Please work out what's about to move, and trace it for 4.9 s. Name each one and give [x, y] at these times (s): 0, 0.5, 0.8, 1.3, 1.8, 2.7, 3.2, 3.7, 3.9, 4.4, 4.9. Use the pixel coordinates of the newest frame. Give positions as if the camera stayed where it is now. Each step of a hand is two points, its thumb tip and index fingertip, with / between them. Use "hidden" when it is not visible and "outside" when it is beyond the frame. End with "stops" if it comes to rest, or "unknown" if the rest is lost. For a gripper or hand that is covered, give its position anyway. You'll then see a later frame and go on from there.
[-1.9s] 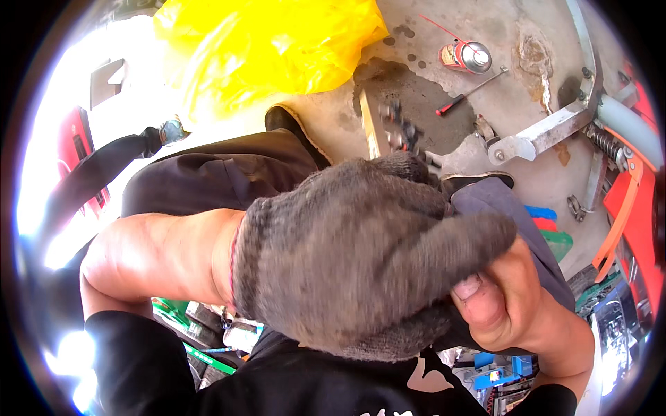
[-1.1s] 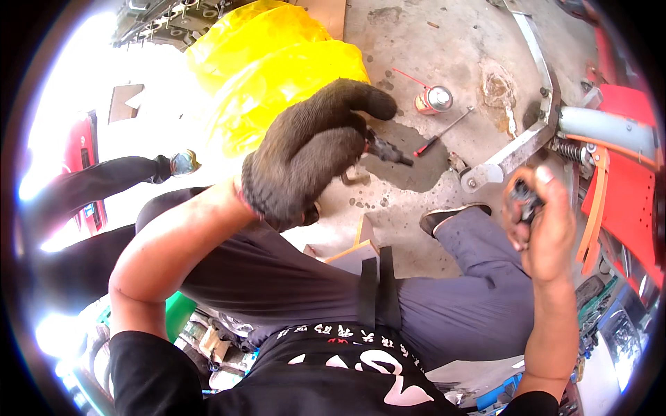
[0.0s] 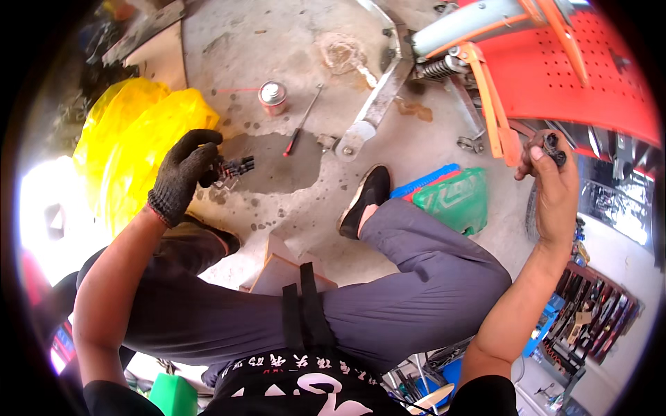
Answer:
black fuel injector: [554, 150] [519, 177] [441, 187] [445, 182] [451, 174] [534, 176] hidden hidden hidden hidden hidden
metal fuel rail with injectors: [229, 171] [240, 169] [242, 166] [229, 171] [223, 168] [226, 179] [226, 175] [239, 192] [243, 188] [256, 177] [258, 165]
left hand: [209, 149]/[218, 144] [215, 150]/[229, 137] [218, 142]/[230, 132] [218, 136]/[225, 135] [215, 134]/[223, 128] [235, 120]/[230, 125] [237, 147]/[232, 137] [266, 171]/[257, 166] [264, 174]/[257, 168] [283, 158]/[271, 152] [283, 151]/[272, 148]
right hand: [523, 146]/[519, 139] [502, 180]/[495, 174] [442, 202]/[443, 187] [392, 226]/[388, 201] [455, 191]/[454, 164] [528, 177]/[518, 169] [442, 113]/[440, 122] [465, 96]/[467, 99] [448, 68]/[450, 70] [436, 72]/[445, 67] [440, 62]/[445, 60]

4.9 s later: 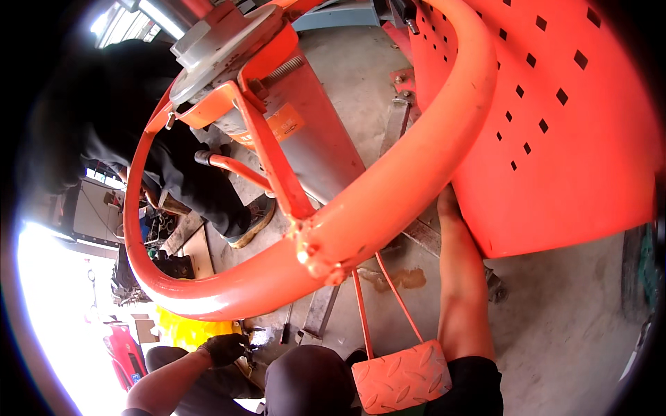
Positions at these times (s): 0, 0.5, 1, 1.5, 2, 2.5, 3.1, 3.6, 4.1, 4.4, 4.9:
black fuel injector: hidden [457, 223] outside [176, 400] [174, 391] [163, 394] [164, 392] [170, 393] [172, 386] [159, 377] [157, 383]
metal fuel rail with injectors: [251, 352] [239, 349] [229, 346] stops
left hand: [243, 352]/[246, 346] [251, 353]/[256, 348] [193, 414]/[175, 398] outside/[153, 405] [162, 384]/[171, 385] [165, 390]/[166, 378] [164, 397]/[162, 386] [173, 398]/[170, 389] [176, 391]/[164, 382] [156, 388]/[142, 372] [158, 385]/[160, 379]
right hand: [434, 188]/[441, 179] [441, 223]/[439, 215] [172, 414]/[178, 389] outside/[149, 399] [172, 391]/[171, 374] [164, 401]/[160, 381] [170, 399]/[164, 382] [177, 398]/[168, 388] [179, 390]/[171, 379] [164, 385]/[156, 370] [160, 395]/[152, 375]

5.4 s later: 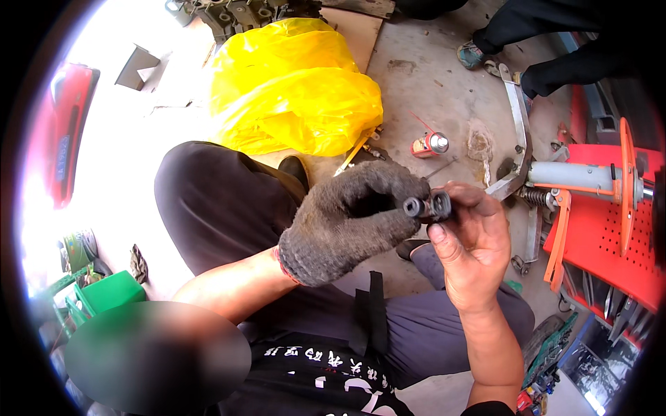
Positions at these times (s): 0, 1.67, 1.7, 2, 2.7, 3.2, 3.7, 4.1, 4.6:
black fuel injector: [428, 207] [424, 220] [424, 220] [425, 218] [414, 226] [427, 228] [415, 245] stops
left hand: [412, 230]/[417, 196] [414, 240]/[413, 215] [415, 240]/[414, 215] [407, 238]/[411, 207] [413, 246]/[419, 203] [411, 246]/[423, 212] [404, 257]/[405, 239] [409, 255]/[406, 248] [407, 255]/[401, 248]
right hand: [429, 236]/[455, 196] [431, 239]/[443, 206] [432, 239]/[443, 206] [431, 235]/[440, 200] [423, 241]/[437, 216] [427, 242]/[451, 223] [428, 252]/[429, 241] [421, 253]/[426, 246] [421, 256]/[433, 245]

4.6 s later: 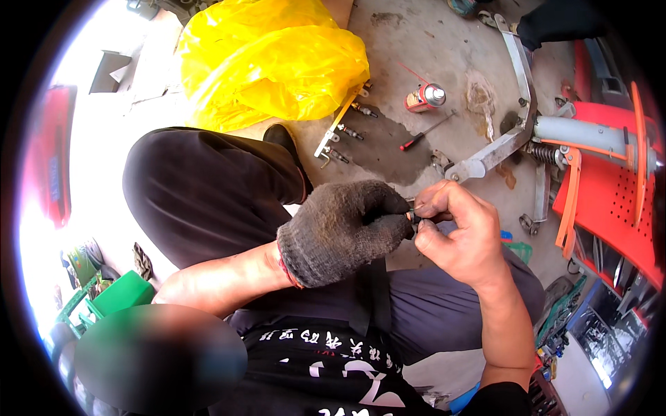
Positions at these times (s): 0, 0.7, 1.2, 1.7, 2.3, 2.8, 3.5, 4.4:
black fuel injector: [413, 218] [408, 214] [412, 207] [411, 219] [406, 212] [411, 246] [407, 234] [377, 160]
left hand: [403, 228]/[397, 218] [394, 227]/[395, 210] [403, 216]/[397, 209] [403, 228]/[394, 229] [397, 227]/[394, 212] [401, 251]/[406, 236] [397, 245]/[395, 233] [381, 165]/[381, 147]
right hand: [421, 226]/[435, 214] [435, 220]/[427, 215] [423, 220]/[426, 201] [422, 227]/[436, 223] [425, 231]/[421, 207] [427, 273]/[429, 233] [418, 242]/[427, 230] [417, 138]/[419, 150]

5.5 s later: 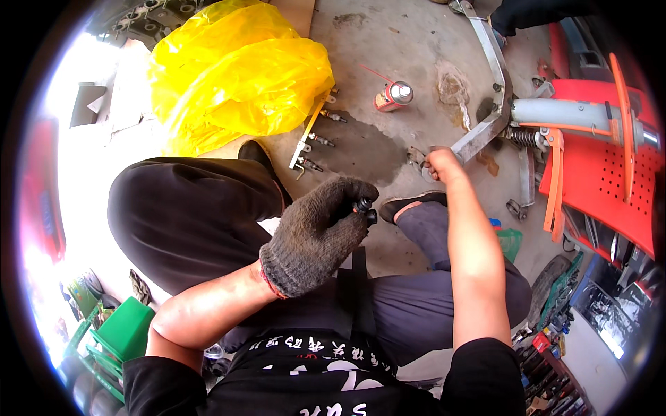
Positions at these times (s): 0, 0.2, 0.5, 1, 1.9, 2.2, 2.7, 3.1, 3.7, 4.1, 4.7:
black fuel injector: [365, 210] [357, 207] [357, 213] [315, 179] [388, 121] [294, 43] [330, 57] [294, 64] [318, 80] [329, 99] hidden
hook pick with red and black handle: [426, 157] [425, 157] [520, 145] [451, 179] [535, 208] [467, 226] [450, 188] [422, 142] [414, 150] [413, 165] [409, 170]
left hand: [362, 222]/[366, 201] [356, 220]/[361, 196] [360, 223]/[366, 198] [324, 183]/[321, 174] [384, 168]/[395, 95] [287, 139]/[316, 0] [308, 134]/[319, 17] [301, 93]/[304, 49] [309, 113]/[311, 68] [322, 128]/[326, 88] [319, 141]/[325, 114]
right hand: [429, 156]/[429, 155] [427, 161]/[431, 153] [516, 166]/[515, 161] [460, 164]/[453, 164] [524, 254]/[549, 191] [454, 256]/[469, 200] [444, 213]/[456, 183] [444, 188]/[429, 147] [442, 200]/[426, 149] [443, 206]/[425, 161] [445, 207]/[418, 169]

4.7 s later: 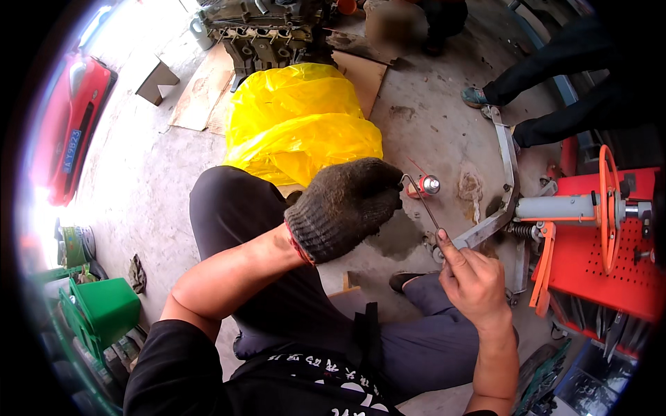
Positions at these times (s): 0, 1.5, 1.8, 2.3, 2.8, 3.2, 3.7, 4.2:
black fuel injector: hidden hidden [403, 177] [380, 150] [379, 149] [401, 154] hidden hidden
hook pick with red and black handle: [437, 228] [426, 234] [425, 249] [438, 228] [429, 219] [435, 216] hidden hidden
left hand: [391, 200]/[396, 186] [389, 196]/[406, 167] [399, 190]/[405, 160] [373, 146]/[377, 119] [379, 158]/[380, 141] [405, 161]/[396, 147] unknown
right hand: [452, 264]/[441, 231] [417, 278]/[430, 235] [425, 280]/[424, 233] [439, 252]/[436, 223] [436, 225]/[433, 223] [443, 220]/[441, 213] [602, 199]/[586, 196] outside

